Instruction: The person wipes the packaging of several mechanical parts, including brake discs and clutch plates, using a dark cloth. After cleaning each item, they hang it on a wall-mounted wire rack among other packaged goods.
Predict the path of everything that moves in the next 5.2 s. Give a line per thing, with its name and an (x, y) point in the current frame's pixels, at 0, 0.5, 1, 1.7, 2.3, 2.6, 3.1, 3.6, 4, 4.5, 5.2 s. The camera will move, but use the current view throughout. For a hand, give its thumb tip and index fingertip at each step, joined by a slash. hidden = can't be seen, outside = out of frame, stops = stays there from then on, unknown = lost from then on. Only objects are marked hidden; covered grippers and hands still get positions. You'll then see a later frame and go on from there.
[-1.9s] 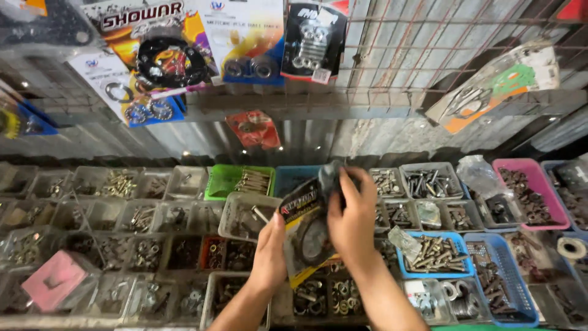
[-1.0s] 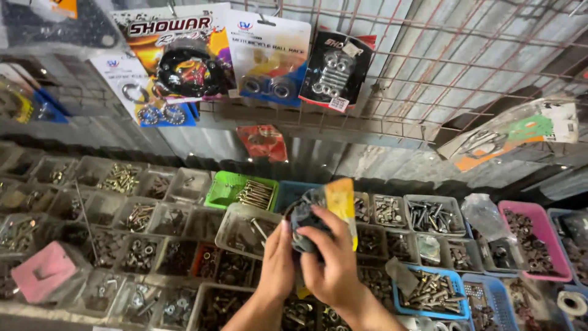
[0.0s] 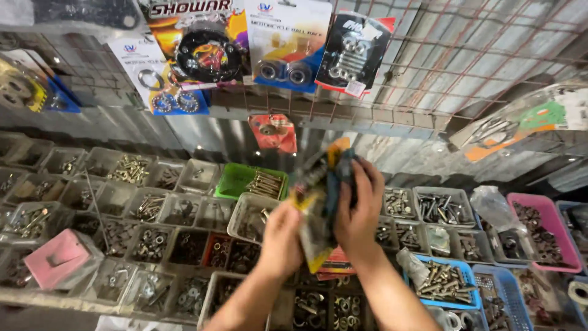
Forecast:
yellow Kawazoko clutch plate package: (317, 207) (302, 193) (307, 193) (312, 201) (320, 194) (317, 190) (322, 186) (331, 188) (357, 188) (348, 199) (336, 203)
dark cloth: (340, 188) (314, 215) (325, 214) (328, 235) (324, 243) (330, 219) (334, 210) (325, 244) (358, 217) (362, 209) (331, 242)
left hand: (298, 215)/(295, 223) (275, 203)/(295, 195) (297, 221)/(309, 225) (303, 233)/(317, 230) (308, 226)/(321, 222) (303, 210)/(317, 214) (306, 198)/(319, 203) (309, 194)/(320, 198) (336, 207)/(348, 196) (331, 227)/(340, 207) (318, 235)/(322, 215)
right hand: (344, 183)/(350, 163) (321, 224)/(319, 206) (330, 209)/(334, 195) (326, 233)/(331, 217) (328, 237)/(333, 220) (344, 219)/(343, 196) (347, 220)/(345, 192) (330, 240)/(316, 226) (374, 231)/(363, 218) (364, 219)/(360, 196) (334, 212)/(332, 198)

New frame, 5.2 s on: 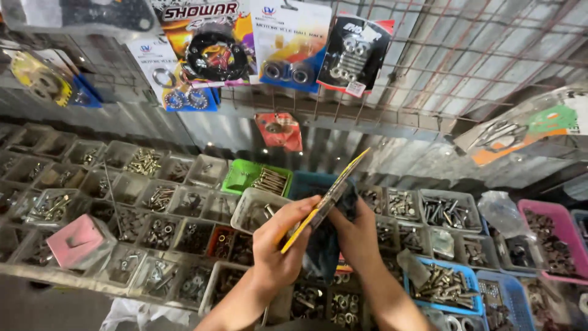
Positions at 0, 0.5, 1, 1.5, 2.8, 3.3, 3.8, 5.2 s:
yellow Kawazoko clutch plate package: (326, 200) (305, 185) (310, 209) (333, 184) (289, 197) (276, 179) (285, 180) (317, 232)
dark cloth: (326, 239) (349, 204) (345, 222) (361, 192) (321, 190) (315, 185) (313, 202) (342, 199)
left hand: (309, 230)/(312, 211) (275, 197)/(282, 191) (301, 224)/(285, 175) (301, 220)/(309, 202) (275, 222)/(276, 189) (243, 194)/(254, 180) (250, 195)/(261, 180) (299, 217)/(302, 228)
right hand: (330, 211)/(330, 198) (339, 204)/(353, 190) (336, 222)/(346, 210) (365, 193)/(366, 172) (317, 201)/(317, 186) (289, 239)/(289, 206) (297, 248)/(296, 228) (365, 163)/(352, 181)

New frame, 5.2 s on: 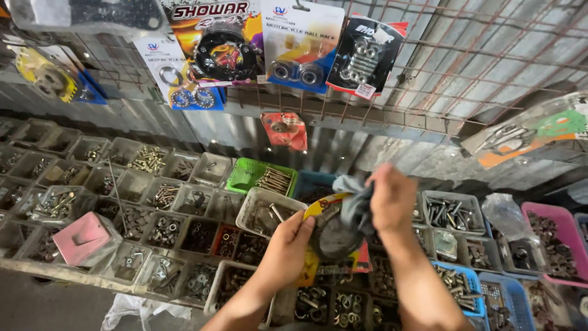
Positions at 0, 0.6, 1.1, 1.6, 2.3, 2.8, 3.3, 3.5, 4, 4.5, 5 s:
yellow Kawazoko clutch plate package: (331, 237) (311, 266) (332, 228) (332, 230) (329, 231) (327, 217) (323, 232) (330, 222) (326, 221) (317, 230) (315, 223)
dark cloth: (356, 205) (310, 223) (355, 205) (364, 193) (366, 210) (342, 218) (333, 215) (345, 210) (353, 207) (329, 211) (347, 199)
left hand: (312, 222)/(315, 233) (305, 228)/(312, 232) (321, 225)/(330, 209) (313, 230)/(325, 212) (316, 223)/(324, 211) (309, 231)/(315, 217) (313, 235)/(321, 221) (318, 238)/(327, 221) (310, 238)/(320, 222) (303, 236)/(311, 222) (295, 236)/(304, 223)
right hand: (382, 170)/(367, 187) (308, 194)/(316, 209) (360, 193)/(359, 190) (360, 199)/(367, 185) (376, 208)/(386, 193) (357, 222)/(358, 198) (336, 219)/(332, 200) (344, 215)/(342, 202) (358, 206)/(359, 193) (339, 221)/(334, 204) (346, 209)/(341, 194)

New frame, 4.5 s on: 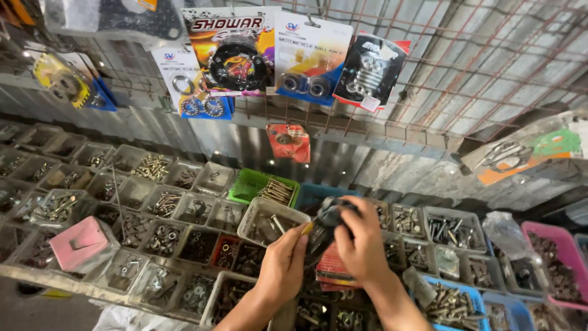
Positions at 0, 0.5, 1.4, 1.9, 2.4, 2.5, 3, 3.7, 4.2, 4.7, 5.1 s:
yellow Kawazoko clutch plate package: (318, 234) (317, 227) (296, 231) (295, 224) (315, 227) (318, 228) (303, 234) (324, 242) (312, 237) (305, 221) (301, 214)
dark cloth: (331, 216) (347, 205) (300, 214) (318, 218) (312, 248) (310, 257) (335, 244) (354, 216) (342, 219) (308, 211) (302, 219)
left hand: (305, 240)/(312, 227) (297, 239)/(305, 227) (286, 228)/(296, 220) (268, 225)/(285, 222) (277, 233)/(292, 225) (281, 236)/(294, 228) (258, 228)/(279, 218) (304, 245)/(314, 235) (296, 244)/(305, 234) (291, 227)/(300, 217) (283, 227)/(294, 222)
right hand: (340, 226)/(335, 209) (347, 215)/(342, 200) (298, 230)/(294, 213) (311, 235)/(317, 211) (322, 274)/(309, 246) (322, 287)/(308, 259) (336, 268)/(327, 238) (363, 215)/(365, 190) (351, 223)/(353, 199) (308, 228)/(315, 203) (297, 231)/(303, 202)

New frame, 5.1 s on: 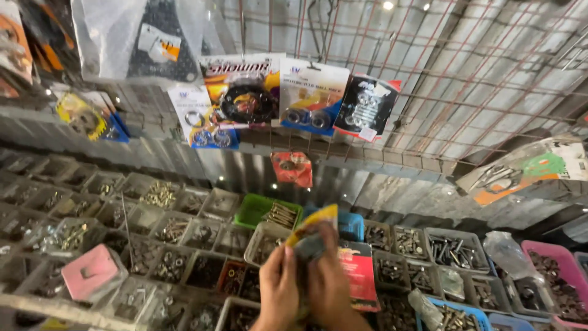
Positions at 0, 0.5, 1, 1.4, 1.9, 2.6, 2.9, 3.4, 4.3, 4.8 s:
yellow Kawazoko clutch plate package: (308, 241) (309, 244) (321, 253) (315, 245) (299, 253) (337, 286) (330, 242) (295, 216) outside outside
dark cloth: (310, 246) (316, 258) (343, 259) (331, 282) (341, 251) (372, 245) (331, 313) (320, 314) stops
left hand: (291, 254)/(300, 248) (283, 249)/(292, 238) (294, 256)/(300, 243) (285, 247)/(290, 227) (256, 255)/(266, 240) (300, 292)/(303, 279) (297, 263)/(298, 249) (275, 250)/(272, 235) outside outside
right hand: (305, 258)/(310, 230) (313, 281)/(311, 264) (350, 269)/(340, 257) (323, 302)/(309, 287) (328, 284)/(326, 260) (364, 247)/(359, 239) (358, 254)/(345, 241) (333, 280)/(332, 275) outside outside

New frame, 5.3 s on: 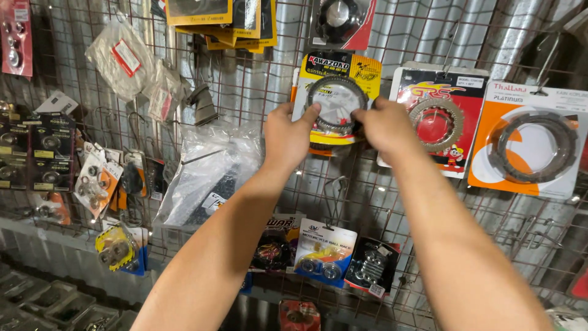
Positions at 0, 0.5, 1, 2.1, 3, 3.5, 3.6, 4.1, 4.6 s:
yellow Kawazoko clutch plate package: (335, 101) (327, 107) (321, 109) hidden hidden hidden hidden hidden hidden
left hand: (314, 105)/(302, 111) (304, 114)/(298, 124) (296, 127)/(282, 124) outside outside outside outside outside outside
right hand: (352, 114)/(361, 110) (343, 119)/(359, 121) (327, 131)/(355, 120) outside outside outside outside outside outside

